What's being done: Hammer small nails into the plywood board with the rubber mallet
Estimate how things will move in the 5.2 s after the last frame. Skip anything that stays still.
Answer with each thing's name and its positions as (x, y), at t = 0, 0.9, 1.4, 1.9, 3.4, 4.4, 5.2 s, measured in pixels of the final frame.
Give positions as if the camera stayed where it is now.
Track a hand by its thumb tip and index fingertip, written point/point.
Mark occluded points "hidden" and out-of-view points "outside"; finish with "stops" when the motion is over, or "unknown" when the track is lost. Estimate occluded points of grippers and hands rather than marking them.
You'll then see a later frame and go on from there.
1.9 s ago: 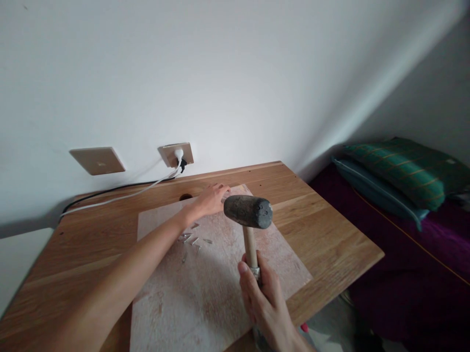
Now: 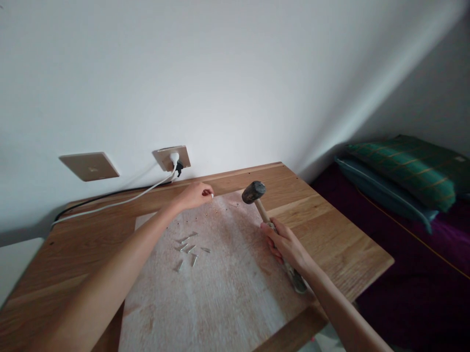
rubber mallet with wooden handle: (270, 230) (270, 229) (271, 230) (271, 230) (280, 241) stops
pale plywood board: (209, 273) (209, 273) (209, 273) (209, 273) (219, 284) stops
left hand: (210, 196)/(213, 198) (208, 196)/(212, 199) (186, 189)/(188, 193) (181, 196)/(185, 198) (196, 194)/(196, 200) (195, 206)/(201, 206) (200, 198)/(200, 200)
right hand: (259, 224)/(268, 234) (260, 225)/(269, 235) (260, 224)/(269, 235) (260, 224)/(269, 236) (268, 235)/(279, 245) stops

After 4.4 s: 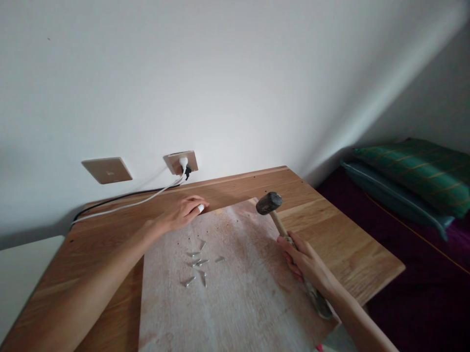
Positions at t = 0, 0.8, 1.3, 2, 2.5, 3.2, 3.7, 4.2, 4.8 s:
rubber mallet with wooden handle: (288, 244) (287, 244) (288, 244) (287, 244) (287, 244) (287, 244) (288, 244) (275, 286) (257, 307)
left hand: (202, 208)/(208, 208) (207, 200)/(207, 202) (195, 195)/(188, 205) (189, 206)/(192, 204) (188, 203)/(190, 202) (191, 203)/(189, 208) (201, 215)/(200, 219) (205, 213)/(204, 218) (205, 210)/(200, 218)
right hand: (275, 238)/(286, 251) (275, 239)/(285, 249) (275, 238)/(285, 250) (275, 238)/(286, 251) (275, 238)/(286, 252) (275, 238)/(286, 251) (274, 239)/(282, 249) (287, 310)/(263, 284) (271, 334)/(256, 319)

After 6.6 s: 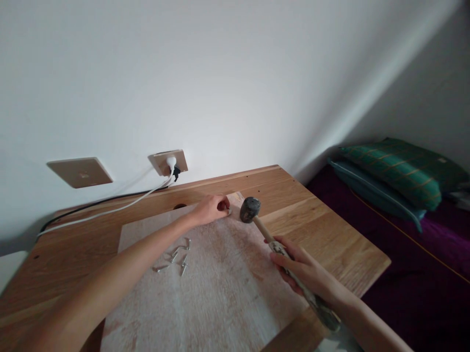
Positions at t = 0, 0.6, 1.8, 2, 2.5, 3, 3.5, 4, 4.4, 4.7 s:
rubber mallet with wooden handle: (276, 248) (264, 234) (261, 239) (262, 237) (263, 236) (262, 240) (259, 240) (258, 242) (268, 252) (269, 255)
small silver nail: (228, 209) (229, 208) (228, 210) (230, 210) (230, 209) (229, 209) (229, 209) (228, 210) (222, 213) (217, 216)
small silver nail: (189, 243) (189, 243) (189, 243) (189, 243) (189, 243) (189, 243) (189, 243) (189, 243) (189, 243) (200, 230)
left hand: (226, 212)/(227, 210) (225, 211)/(229, 210) (226, 212)/(229, 210) (227, 212)/(230, 210) (226, 212)/(230, 209) (226, 212)/(230, 210) (226, 212)/(229, 209) (225, 213)/(230, 209) (215, 214)/(214, 212) (188, 240)/(178, 243)
right hand: (265, 253)/(264, 247) (256, 237)/(253, 233) (253, 242)/(251, 231) (253, 240)/(251, 229) (253, 239)/(252, 229) (253, 243)/(250, 234) (250, 243)/(248, 232) (250, 244)/(248, 235) (260, 254)/(258, 244) (261, 256)/(259, 244)

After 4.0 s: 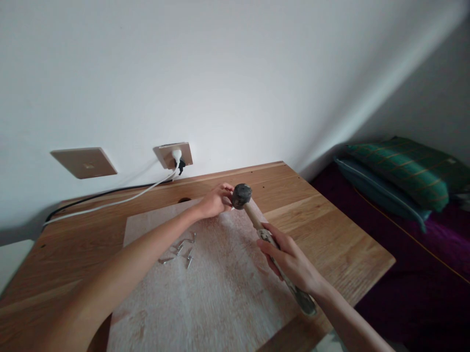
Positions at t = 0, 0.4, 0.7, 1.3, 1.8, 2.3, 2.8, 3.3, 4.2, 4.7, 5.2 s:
rubber mallet with wooden handle: (264, 237) (274, 247) (275, 250) (274, 250) (274, 249) (274, 250) (274, 249) (274, 250) (266, 238) (258, 236) (257, 240)
small silver nail: (233, 204) (228, 207) (223, 210) hidden hidden hidden hidden hidden hidden hidden hidden
small silver nail: (195, 237) (195, 237) (205, 224) (222, 202) (220, 204) stops
left hand: (230, 207)/(235, 204) (220, 209)/(219, 206) (194, 233)/(184, 236) (222, 205)/(223, 206) (221, 206)/(221, 208) (220, 206)/(221, 208) (220, 206)/(221, 208) (221, 207)/(223, 208) (219, 208)/(227, 199) (215, 210)/(227, 197) (213, 210)/(222, 202)
right hand: (257, 239)/(253, 230) (267, 249)/(263, 239) (267, 251)/(264, 239) (266, 251)/(262, 240) (266, 252)/(263, 241) (266, 251)/(263, 241) (267, 251)/(263, 241) (267, 251)/(262, 240) (259, 243)/(257, 230) (252, 240)/(249, 228) (251, 244)/(249, 231)

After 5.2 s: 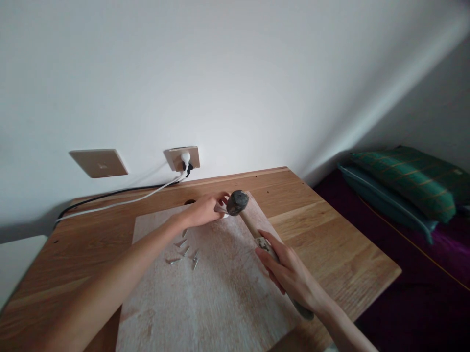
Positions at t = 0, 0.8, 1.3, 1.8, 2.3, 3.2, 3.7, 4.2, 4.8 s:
rubber mallet with wooden handle: (262, 243) (271, 261) (271, 262) (269, 258) (255, 243) (264, 263) stops
small silver nail: hidden hidden hidden hidden hidden (182, 240) (192, 229) (209, 215) (208, 213)
left hand: (219, 212)/(228, 205) (212, 214)/(219, 215) (213, 214)/(221, 213) (215, 214)/(220, 214) (211, 216)/(222, 202) (170, 241)/(184, 247) (188, 230)/(196, 229) (205, 216)/(209, 215) (203, 216)/(209, 215)
right hand: (257, 248)/(254, 234) (268, 267)/(264, 251) (268, 266)/(264, 250) (264, 262)/(262, 248) (247, 247)/(244, 234) (262, 269)/(259, 250) stops

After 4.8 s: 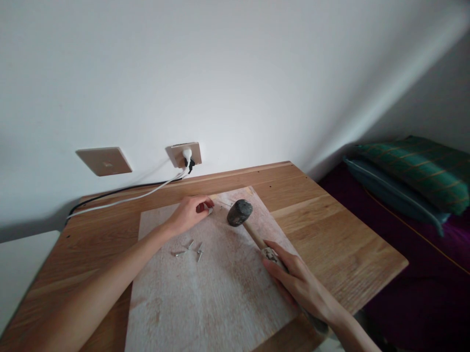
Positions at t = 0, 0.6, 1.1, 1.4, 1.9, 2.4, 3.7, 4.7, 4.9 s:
rubber mallet with wooden handle: (267, 253) (267, 254) (266, 252) (251, 238) (246, 236) hidden (261, 253) stops
small silver nail: (189, 242) (189, 242) (189, 242) (189, 242) (189, 242) (189, 242) (193, 238) (200, 214) (201, 214)
left hand: (206, 211)/(212, 210) (206, 211)/(212, 210) (206, 212)/(212, 211) (204, 213)/(214, 201) (203, 212)/(214, 197) (194, 223)/(201, 222) (194, 235)/(196, 242) (197, 214)/(202, 215) (198, 214)/(201, 216)
right hand: (265, 258)/(260, 244) (265, 258)/(260, 243) (261, 256)/(258, 241) (245, 244)/(241, 232) (240, 241)/(237, 231) unknown

